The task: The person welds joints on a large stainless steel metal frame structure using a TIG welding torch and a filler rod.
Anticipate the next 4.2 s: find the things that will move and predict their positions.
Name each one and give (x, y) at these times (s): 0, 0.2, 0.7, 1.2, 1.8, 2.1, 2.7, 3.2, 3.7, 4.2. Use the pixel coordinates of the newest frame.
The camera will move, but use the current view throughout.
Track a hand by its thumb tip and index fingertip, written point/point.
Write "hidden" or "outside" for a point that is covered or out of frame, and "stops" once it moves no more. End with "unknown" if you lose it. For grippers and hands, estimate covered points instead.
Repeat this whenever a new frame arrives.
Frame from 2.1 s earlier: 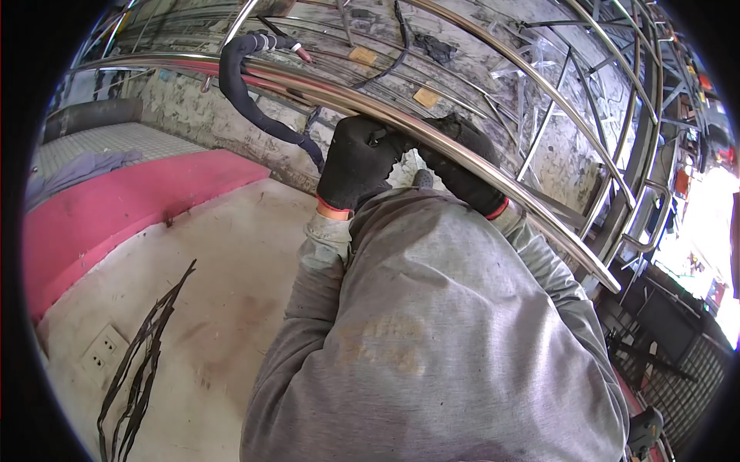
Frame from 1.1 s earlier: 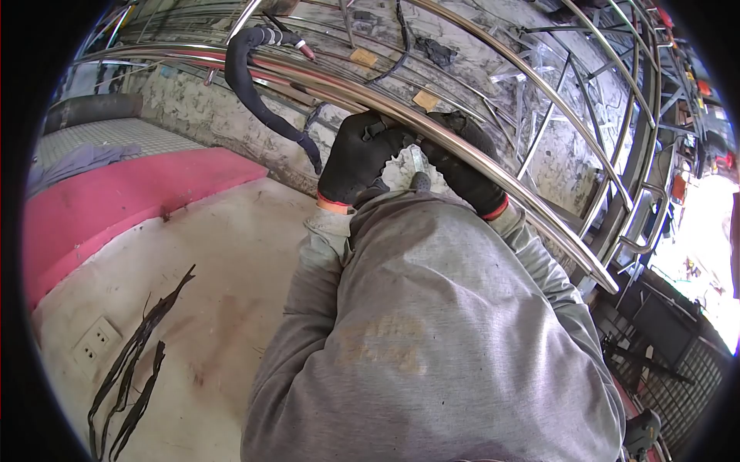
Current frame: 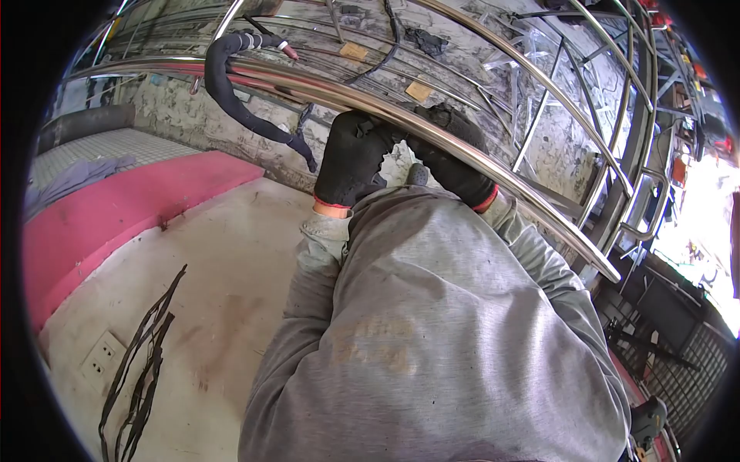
left hand: (400, 124)/(396, 126) (400, 124)/(397, 127) (388, 129)/(388, 125) (394, 138)/(393, 129) (393, 133)/(392, 127) (391, 132)/(390, 125) (321, 128)/(330, 114) (358, 121)/(360, 129) (346, 110)/(347, 112) (353, 101)/(339, 89)
right hand: (411, 143)/(409, 122) (410, 143)/(409, 120) (423, 146)/(419, 131) (415, 144)/(415, 130) (423, 123)/(419, 127) (425, 123)/(421, 131) (419, 132)/(418, 128) (420, 137)/(422, 132) (579, 178)/(558, 141) (536, 208)/(519, 188)

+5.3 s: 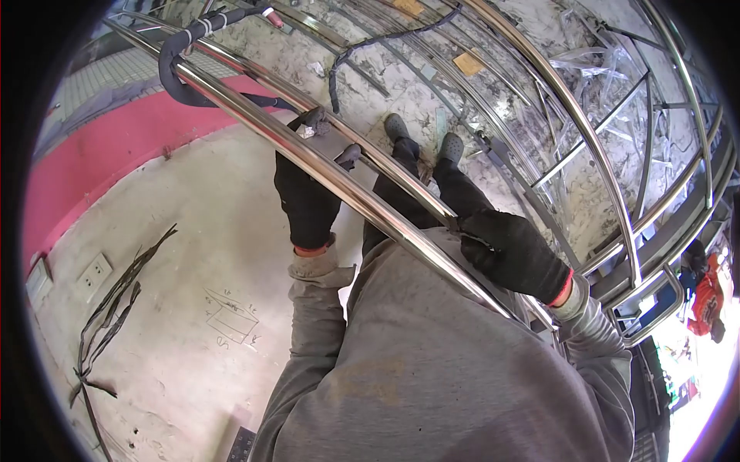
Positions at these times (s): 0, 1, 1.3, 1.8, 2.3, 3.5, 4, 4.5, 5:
TIG welding torch: (214, 22) (214, 22) (214, 22) hidden hidden (329, 202) (335, 192) (337, 192) (338, 181)
left hand: (326, 155)/(310, 128) (341, 160)/(312, 135) (196, 167)/(190, 145) unknown
right hand: (472, 252)/(460, 226) (473, 250)/(460, 225) (477, 226)/(464, 197) unknown

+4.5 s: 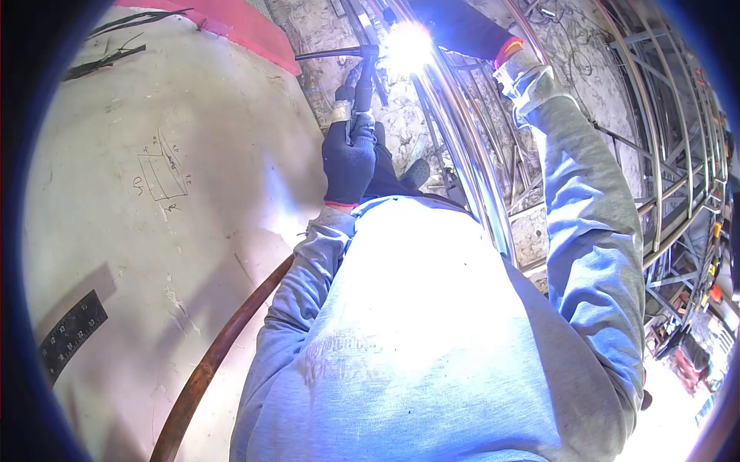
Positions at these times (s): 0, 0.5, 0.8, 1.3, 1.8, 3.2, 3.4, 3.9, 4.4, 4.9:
TIG welding torch: (364, 87) (364, 86) (363, 86) (292, 107) (383, 115) (423, 99) (429, 99) (431, 99) (440, 92) (442, 90)
left hand: (363, 120)/(359, 115) (372, 139)/(361, 122) (361, 122)/(360, 123) (285, 118)/(324, 97) (358, 124)/(377, 125) (438, 123)/(412, 127) (443, 122)/(419, 126) (443, 119)/(420, 125) (451, 118)/(429, 123) (454, 114)/(435, 120)
right hand: (411, 34)/(401, 25) (403, 31)/(390, 18) (407, 34)/(393, 18) (417, 18)/(394, 10) (389, 17)/(413, 7) (417, 20)/(392, 15) (415, 22)/(391, 16) (404, 1)/(396, 3) (420, 58)/(417, 58) (415, 52)/(419, 57)

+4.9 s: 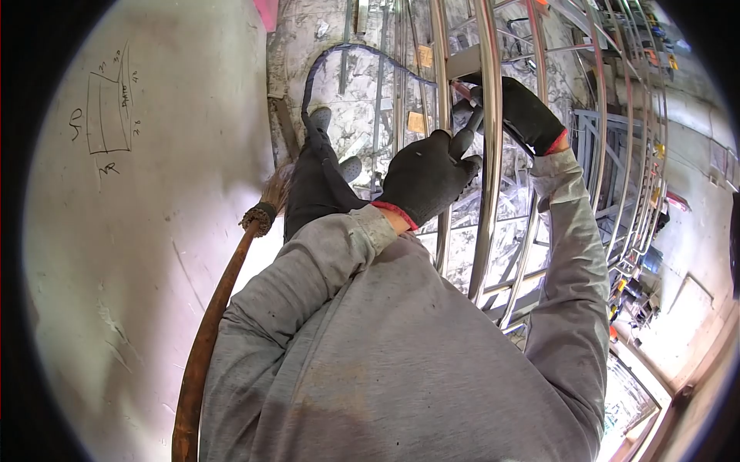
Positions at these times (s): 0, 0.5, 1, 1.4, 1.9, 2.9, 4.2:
TIG welding torch: (466, 133) (465, 131) (464, 132) (462, 132) (462, 135) (419, 122) (577, 116)
left hand: (474, 164)/(448, 158) (474, 165)/(446, 156) (474, 163)/(445, 157) (474, 161)/(445, 161) (472, 157)/(452, 150) (414, 147)/(411, 147) (593, 120)/(563, 115)
right hand: (466, 88)/(456, 89) (466, 90)/(457, 89) (463, 89)/(458, 90) (462, 89)/(459, 91) (479, 96)/(463, 86) (515, 80)/(500, 61) (574, 305)/(580, 288)

